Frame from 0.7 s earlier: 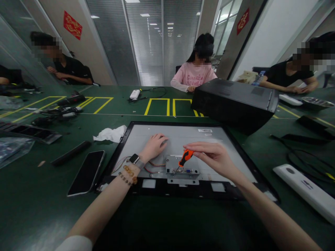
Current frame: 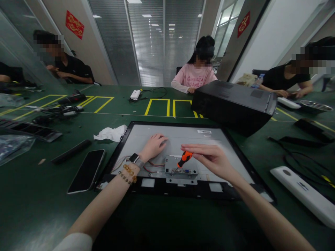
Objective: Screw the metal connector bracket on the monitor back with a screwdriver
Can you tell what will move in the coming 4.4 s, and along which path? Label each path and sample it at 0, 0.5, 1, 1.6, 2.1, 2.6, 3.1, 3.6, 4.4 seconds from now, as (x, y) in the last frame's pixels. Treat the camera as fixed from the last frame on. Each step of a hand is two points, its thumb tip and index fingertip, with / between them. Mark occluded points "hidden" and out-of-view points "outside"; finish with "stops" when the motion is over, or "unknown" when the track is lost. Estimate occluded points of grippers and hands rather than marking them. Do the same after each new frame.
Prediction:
right hand: (193, 155)/(184, 150) (191, 156)/(184, 151) (190, 160)/(183, 153) (191, 159)/(182, 152) (191, 159)/(183, 151) (189, 161)/(182, 152) (187, 162)/(183, 154) (189, 158)/(181, 151) (189, 155)/(181, 145)

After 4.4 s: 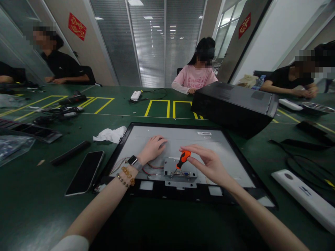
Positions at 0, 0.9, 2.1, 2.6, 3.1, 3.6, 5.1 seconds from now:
right hand: (188, 158)/(180, 148) (186, 165)/(181, 157) (188, 159)/(181, 147) (189, 156)/(181, 146) (190, 158)/(180, 152) (190, 158)/(180, 149) (190, 159)/(179, 153)

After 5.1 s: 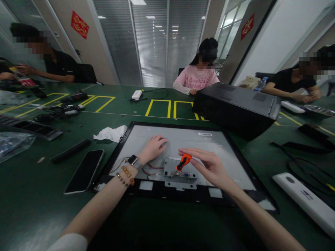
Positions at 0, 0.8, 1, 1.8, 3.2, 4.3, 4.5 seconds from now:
right hand: (191, 160)/(180, 153) (187, 163)/(184, 160) (190, 162)/(180, 155) (190, 160)/(181, 153) (189, 160)/(182, 144) (190, 159)/(181, 153) (192, 159)/(181, 152)

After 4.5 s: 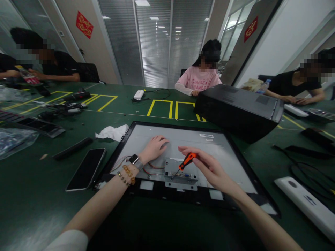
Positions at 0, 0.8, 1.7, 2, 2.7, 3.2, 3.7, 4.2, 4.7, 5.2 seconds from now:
orange and black screwdriver: (185, 163) (184, 164) (186, 165) (194, 163) (199, 164) (200, 165) (202, 168) stops
right hand: (193, 160)/(182, 152) (190, 162)/(183, 152) (187, 163)/(183, 160) (195, 156)/(192, 157) (196, 156)/(195, 161) (200, 160)/(195, 164) (204, 170)/(196, 168) (196, 164)/(201, 166) (206, 163)/(204, 166) (200, 163)/(200, 164)

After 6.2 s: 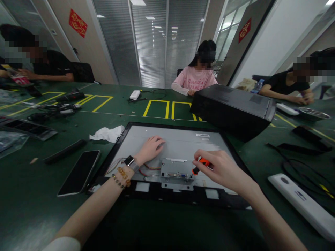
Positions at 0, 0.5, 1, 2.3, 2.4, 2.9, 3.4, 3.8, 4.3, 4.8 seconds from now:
right hand: (193, 161)/(195, 164) (198, 162)/(195, 163) (197, 164)/(196, 162) (200, 164)/(199, 162) (200, 165)/(200, 163) (201, 163)/(200, 163) (200, 164)/(200, 162) (200, 162)/(200, 161) (199, 163)/(200, 162) (195, 162)/(197, 161)

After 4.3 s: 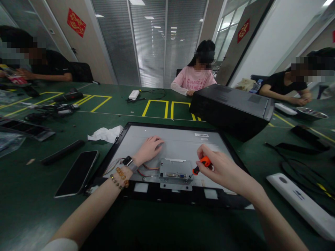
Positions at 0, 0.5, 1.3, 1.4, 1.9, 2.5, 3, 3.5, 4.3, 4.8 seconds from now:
right hand: (197, 163)/(199, 162) (194, 162)/(196, 161) (198, 164)/(199, 166) (197, 163)/(198, 165) (204, 170)/(200, 166) (201, 166)/(200, 167) (200, 164)/(199, 166) (199, 166)/(198, 166) (199, 165)/(200, 165) (201, 170)/(198, 167)

